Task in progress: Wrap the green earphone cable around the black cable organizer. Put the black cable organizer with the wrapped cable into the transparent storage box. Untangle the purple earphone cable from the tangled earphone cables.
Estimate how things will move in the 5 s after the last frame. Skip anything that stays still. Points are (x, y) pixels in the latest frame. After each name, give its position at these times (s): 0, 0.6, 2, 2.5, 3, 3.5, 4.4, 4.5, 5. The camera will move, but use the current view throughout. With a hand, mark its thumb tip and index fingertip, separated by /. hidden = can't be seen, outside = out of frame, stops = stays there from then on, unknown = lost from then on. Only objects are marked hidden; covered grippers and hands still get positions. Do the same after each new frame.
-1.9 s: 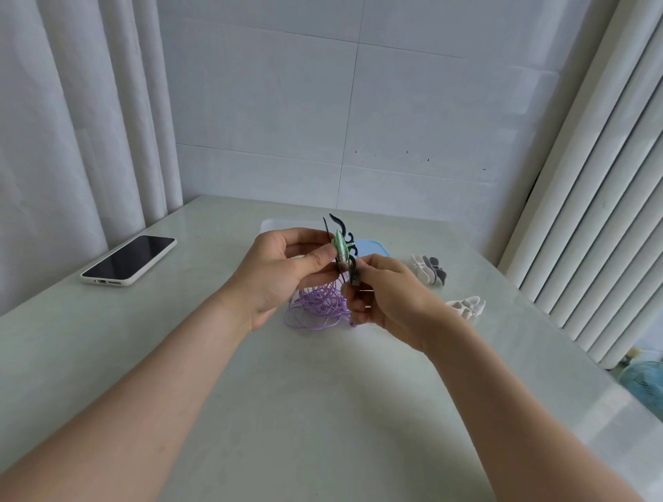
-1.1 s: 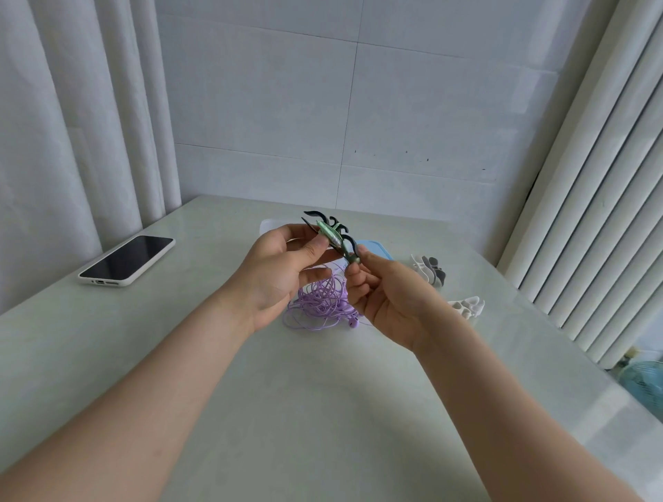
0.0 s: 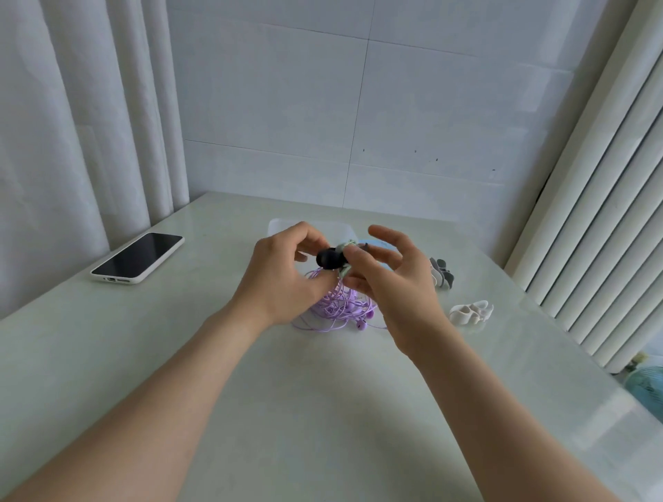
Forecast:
black cable organizer with green earphones: (340, 257) (323, 228) (286, 246) stops
tangled purple earphones: (340, 303) (340, 303) (340, 303) (335, 300) (323, 296) (322, 298) (328, 297) (326, 295) (325, 279)
left hand: (337, 275)/(331, 252) (270, 255)/(278, 248) (287, 251)/(281, 253) (315, 274)/(317, 272) (300, 260)/(307, 258) (306, 263)/(312, 274) (314, 270)/(310, 285) (304, 265)/(309, 281) (304, 244)/(310, 267)
right hand: (351, 249)/(366, 234) (347, 232)/(344, 216) (385, 271)/(376, 256) (392, 295)/(382, 288) (413, 298)/(412, 250) (409, 290)/(398, 274) (404, 251)/(391, 250) (411, 252)/(399, 246) (437, 247)/(424, 245)

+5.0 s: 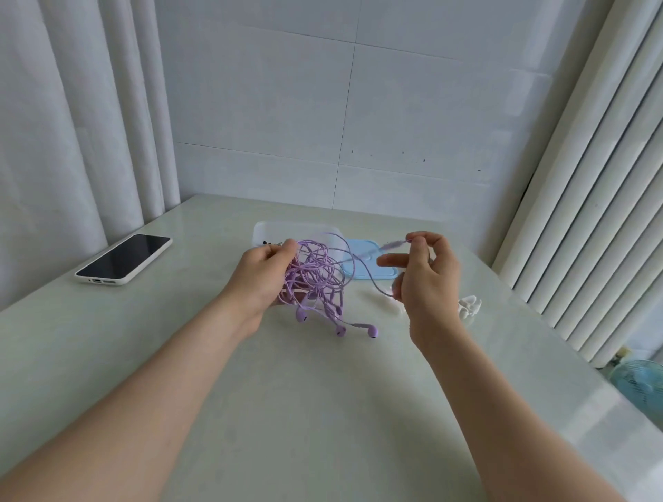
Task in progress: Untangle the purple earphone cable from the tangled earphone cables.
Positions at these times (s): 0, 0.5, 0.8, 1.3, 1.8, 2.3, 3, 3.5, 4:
tangled purple earphones: (314, 276) (314, 274) (315, 284) (329, 285) (320, 293) (322, 290) (308, 267) (321, 284) (327, 293)
left hand: (293, 242)/(299, 265) (275, 244)/(294, 261) (289, 231)/(291, 261) (305, 261)/(309, 256) (302, 244)/(319, 247) (317, 287)/(313, 251) (279, 239)/(274, 215) (320, 257)/(311, 250) (305, 279)/(301, 253)
right hand: (423, 243)/(410, 242) (428, 255)/(416, 247) (421, 250)/(411, 246) (389, 278)/(386, 260) (359, 256)/(354, 237) (390, 230)/(382, 232) (370, 268)/(359, 261) (353, 264)/(373, 287) (369, 259)/(366, 271)

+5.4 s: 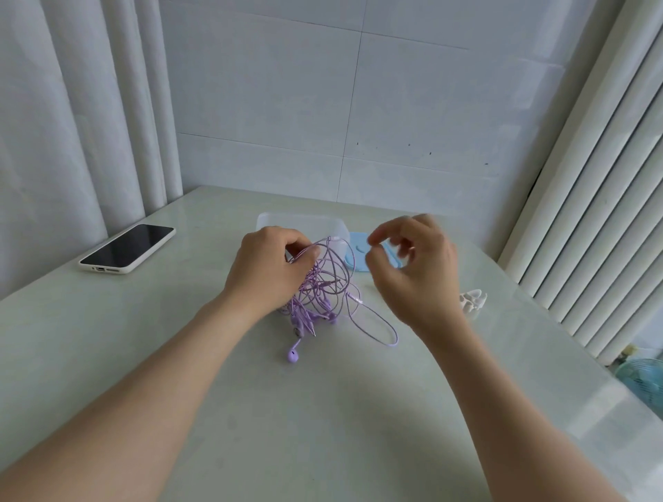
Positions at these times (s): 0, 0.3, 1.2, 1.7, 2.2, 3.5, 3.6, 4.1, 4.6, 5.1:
tangled purple earphones: (319, 287) (310, 286) (322, 289) (321, 287) (341, 283) (340, 270) (340, 271) (334, 283) stops
left hand: (316, 246)/(312, 256) (311, 249)/(307, 263) (304, 250)/(315, 262) (303, 256)/(274, 279) (315, 297)/(341, 279) (335, 251)/(330, 237) (334, 251)/(329, 237) (324, 266)/(333, 248) (316, 256)/(329, 254) (333, 272)/(335, 254)
right hand: (377, 254)/(369, 246) (316, 307)/(309, 312) (361, 282)/(343, 285) (327, 283)/(333, 292) (367, 271)/(362, 280) (360, 260)/(350, 261) (359, 257)/(347, 254) (361, 261)/(354, 267) (357, 261)/(348, 270) (356, 270)/(342, 272)

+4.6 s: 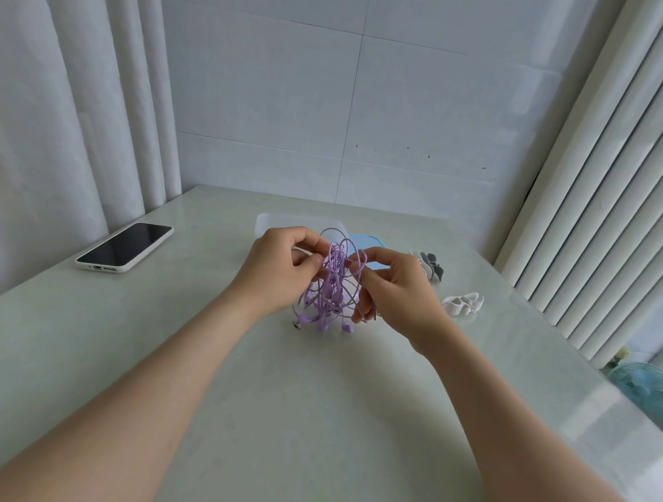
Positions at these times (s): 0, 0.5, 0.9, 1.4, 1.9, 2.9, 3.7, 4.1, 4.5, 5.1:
tangled purple earphones: (333, 285) (335, 288) (343, 295) (345, 280) (346, 278) (362, 288) (338, 281) (335, 285) (339, 291) (338, 294)
left hand: (316, 257)/(329, 255) (332, 273)/(335, 256) (339, 270)/(337, 250) (325, 253)/(337, 263) (312, 236)/(304, 256) (345, 288)/(348, 279) (334, 242)/(338, 260) (320, 248)/(332, 262) (295, 260)/(325, 268) (326, 275)/(328, 275)
right hand: (356, 262)/(347, 272) (355, 272)/(342, 274) (341, 263)/(348, 277) (377, 264)/(367, 270) (380, 255)/(372, 257) (379, 262)/(375, 273) (395, 236)/(396, 252) (347, 271)/(348, 254) (372, 271)/(356, 260) (367, 269)/(355, 260)

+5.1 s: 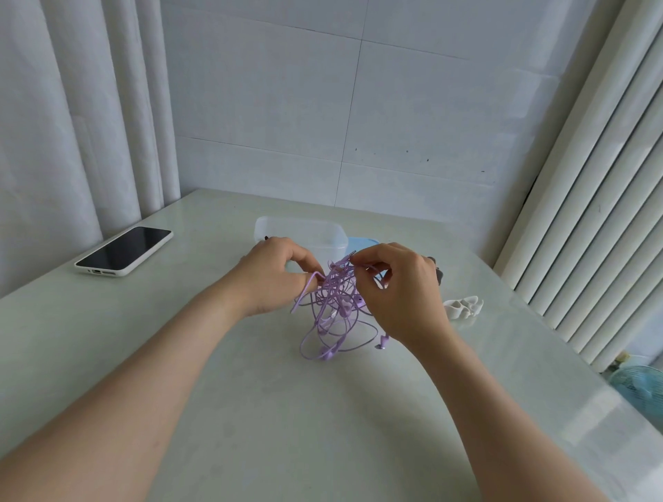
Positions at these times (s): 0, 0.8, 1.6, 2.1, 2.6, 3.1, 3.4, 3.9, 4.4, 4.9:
tangled purple earphones: (338, 298) (328, 310) (326, 298) (328, 285) (318, 289) (322, 285) (328, 288) (324, 298) (324, 300) (326, 294)
left hand: (326, 279)/(327, 279) (332, 281)/(327, 282) (316, 262)/(317, 280) (296, 251)/(293, 254) (290, 246)/(294, 249) (271, 264)/(302, 246) (303, 275)/(307, 254) (298, 255)/(302, 272) (308, 269)/(315, 282) (316, 258)/(324, 254)
right hand: (366, 273)/(354, 264) (361, 273)/(339, 288) (352, 274)/(352, 274) (380, 264)/(373, 250) (344, 273)/(344, 284) (418, 239)/(417, 249) (387, 270)/(391, 274) (361, 290)/(371, 299) (362, 292)/(360, 291) (362, 275)/(354, 274)

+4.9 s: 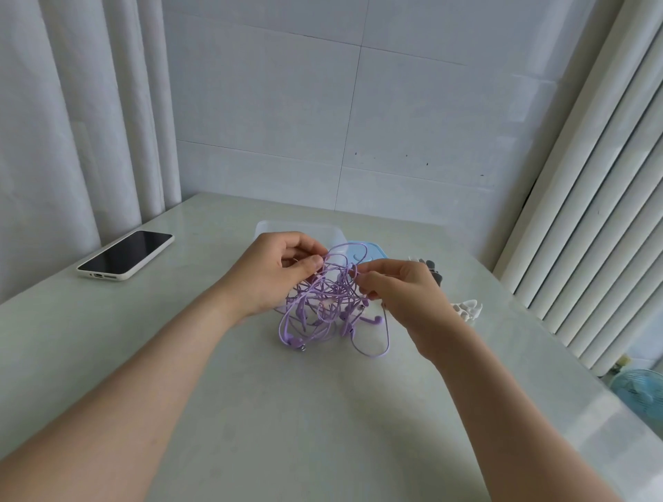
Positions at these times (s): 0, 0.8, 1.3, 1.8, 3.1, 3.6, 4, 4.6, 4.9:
tangled purple earphones: (325, 298) (328, 305) (327, 312) (328, 311) (338, 302) (322, 310) (333, 304) (332, 296) (327, 301)
left hand: (315, 262)/(323, 258) (324, 272)/(324, 263) (335, 271)/(330, 253) (289, 231)/(293, 223) (315, 265)/(325, 245) (312, 281)/(323, 254) (319, 278)/(320, 291) (322, 267)/(327, 270) (328, 274)/(326, 268)
right hand: (361, 279)/(353, 278) (364, 262)/(362, 289) (351, 256)/(344, 265) (355, 284)/(359, 301) (403, 283)/(396, 260) (332, 282)/(331, 278) (362, 275)/(346, 281) (359, 274)/(353, 249) (347, 262)/(339, 246)

